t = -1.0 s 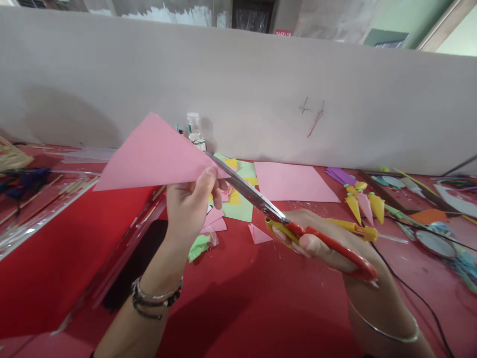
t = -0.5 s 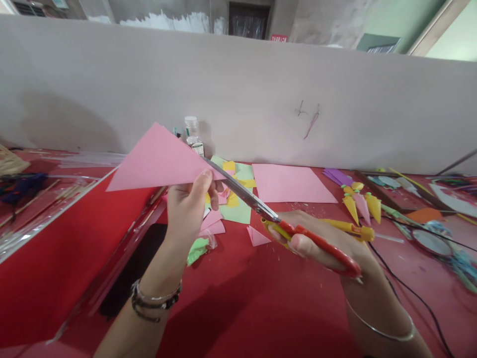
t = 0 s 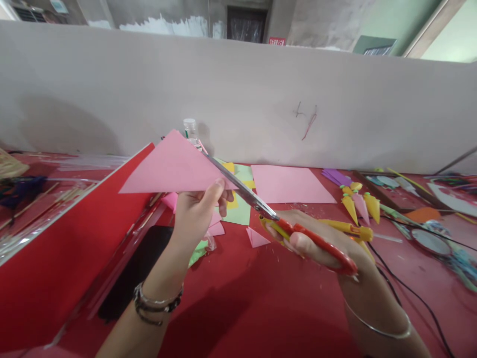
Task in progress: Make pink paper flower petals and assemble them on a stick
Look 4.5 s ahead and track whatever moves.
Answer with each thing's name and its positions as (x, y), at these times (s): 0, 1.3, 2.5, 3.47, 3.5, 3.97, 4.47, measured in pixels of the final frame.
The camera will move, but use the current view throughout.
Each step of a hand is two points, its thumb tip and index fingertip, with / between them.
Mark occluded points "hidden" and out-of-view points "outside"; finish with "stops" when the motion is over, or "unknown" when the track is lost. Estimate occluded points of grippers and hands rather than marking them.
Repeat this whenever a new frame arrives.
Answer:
folded pink paper square: (174, 167) (167, 169) (183, 172) (189, 174) (189, 174) (195, 175) (196, 176)
red and yellow scissors: (276, 218) (277, 219) (273, 216) (269, 214) stops
left hand: (221, 181)/(225, 199) (212, 173)/(214, 192) (218, 175)/(219, 198) (223, 178)/(226, 198) (223, 178)/(225, 198) (230, 183)/(233, 205) (229, 183)/(233, 204)
right hand: (282, 241)/(291, 243) (275, 247)/(296, 238) (273, 232)/(292, 245) (267, 222)/(288, 240) (267, 222)/(287, 240) (269, 225)/(284, 238) (260, 221)/(284, 238)

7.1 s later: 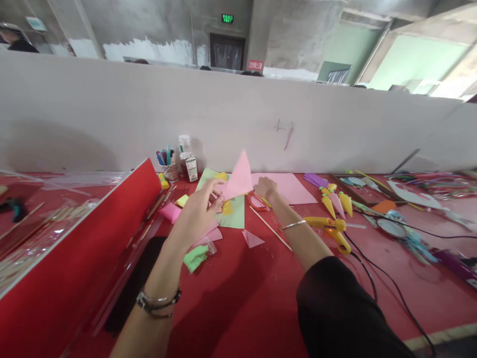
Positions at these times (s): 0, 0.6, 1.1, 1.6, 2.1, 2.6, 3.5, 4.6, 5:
folded pink paper square: (239, 180) (255, 220) (243, 255) (259, 278) (262, 271) (266, 279) (266, 256) (247, 274) (247, 286)
left hand: (222, 198)/(227, 186) (235, 219)/(241, 213) (239, 245)/(239, 247) (242, 257)/(233, 284) (237, 262)/(227, 290) (246, 262)/(238, 282) (231, 268)/(233, 260) (243, 264)/(250, 254) (244, 255)/(239, 266)
right hand: (252, 181)/(254, 180) (271, 206)/(260, 201) (247, 247)/(244, 253) (262, 258)/(264, 270) (297, 255)/(295, 265) (285, 262)/(285, 269) (278, 246)/(282, 256) (250, 302)/(237, 250) (262, 284)/(246, 259)

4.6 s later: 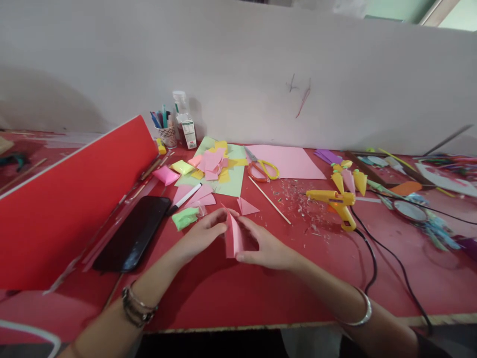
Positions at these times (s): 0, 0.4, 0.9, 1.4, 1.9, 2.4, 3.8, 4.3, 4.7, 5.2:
folded pink paper square: (233, 236) (232, 246) (235, 279) (237, 271) (237, 257) (235, 256) (233, 257) (231, 255) (235, 256) (234, 257)
left hand: (230, 225)/(240, 217) (233, 217)/(227, 228) (232, 246)/(235, 236) (226, 308)/(232, 272) (219, 261)/(216, 272) (219, 258)/(212, 269) (205, 274)/(224, 253) (205, 273)/(224, 252) (201, 277)/(222, 252) (204, 280)/(222, 249)
right hand: (232, 261)/(227, 213) (248, 246)/(232, 218) (261, 279)/(251, 280) (258, 277)/(253, 280) (256, 258)/(261, 271) (255, 252)/(264, 271) (251, 259)/(244, 252) (228, 294)/(226, 276) (270, 285)/(260, 270) (262, 276)/(256, 256)

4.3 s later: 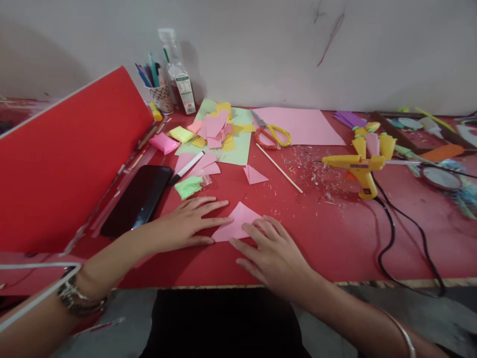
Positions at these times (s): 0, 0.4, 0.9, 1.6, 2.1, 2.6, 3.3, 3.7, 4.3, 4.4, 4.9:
folded pink paper square: (239, 223) (243, 224) (242, 225) (256, 218) (224, 255) (251, 232) (247, 248) (238, 236) (243, 242) (243, 240) (244, 186)
left hand: (213, 239)/(232, 221) (209, 243)/(229, 221) (213, 246)/(229, 218) (236, 220)/(237, 222) (240, 219)/(229, 230) (198, 191)/(204, 195) (242, 226)/(222, 247) (225, 224)/(203, 244) (247, 221)/(234, 229) (238, 216)/(227, 227) (220, 189)/(229, 180)
right hand: (237, 258)/(234, 242) (280, 251)/(269, 237) (272, 243)/(266, 224) (265, 217)/(249, 197) (246, 225)/(258, 242) (281, 214)/(295, 232) (256, 222)/(256, 231) (292, 202)/(288, 212) (250, 220)/(256, 230) (250, 218)/(258, 229) (261, 182)/(264, 193)

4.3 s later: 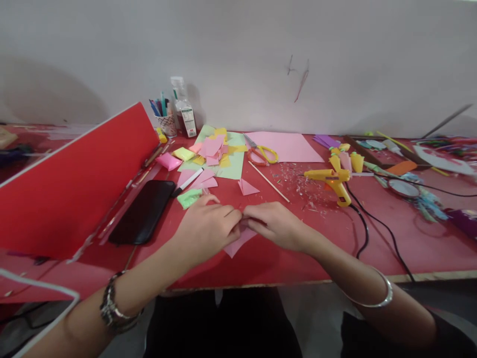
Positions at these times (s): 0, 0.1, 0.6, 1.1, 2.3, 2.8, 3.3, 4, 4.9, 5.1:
folded pink paper square: (238, 241) (237, 238) (238, 194) (229, 201) (235, 201) (235, 190) (234, 191) (239, 197) stops
left hand: (240, 221)/(230, 230) (233, 217)/(224, 229) (218, 196)/(225, 190) (231, 194)/(236, 198) (222, 194)/(216, 211) (230, 205)/(230, 208) (228, 197)/(227, 205) (238, 205)/(238, 207) (234, 209)/(233, 214) (236, 210)/(235, 213)
right hand: (243, 222)/(248, 231) (243, 219)/(250, 229) (251, 191)/(254, 200) (240, 204)/(236, 197) (254, 210)/(248, 196) (253, 195)/(258, 202) (249, 197)/(253, 195) (241, 203)/(245, 210) (240, 208)/(237, 209) (240, 207)/(239, 210)

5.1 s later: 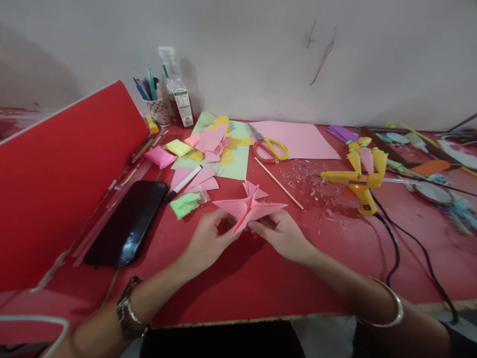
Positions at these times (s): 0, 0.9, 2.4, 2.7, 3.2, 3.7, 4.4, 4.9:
folded pink paper square: (249, 209) (243, 223) (244, 232) (245, 222) (255, 230) (251, 229) (243, 228) (241, 222)
left hand: (243, 225)/(242, 229) (245, 229)/(251, 235) (245, 223)/(230, 252) (246, 225)/(234, 251) (250, 234)/(244, 264) (247, 227)/(229, 262) (235, 212)/(226, 250) (234, 210)/(229, 246)
right hand: (248, 223)/(247, 227) (246, 234)/(237, 235) (245, 228)/(249, 241) (249, 221)/(256, 241) (251, 227)/(266, 239) (249, 222)/(263, 238) (257, 244)/(243, 229) (255, 251)/(242, 222)

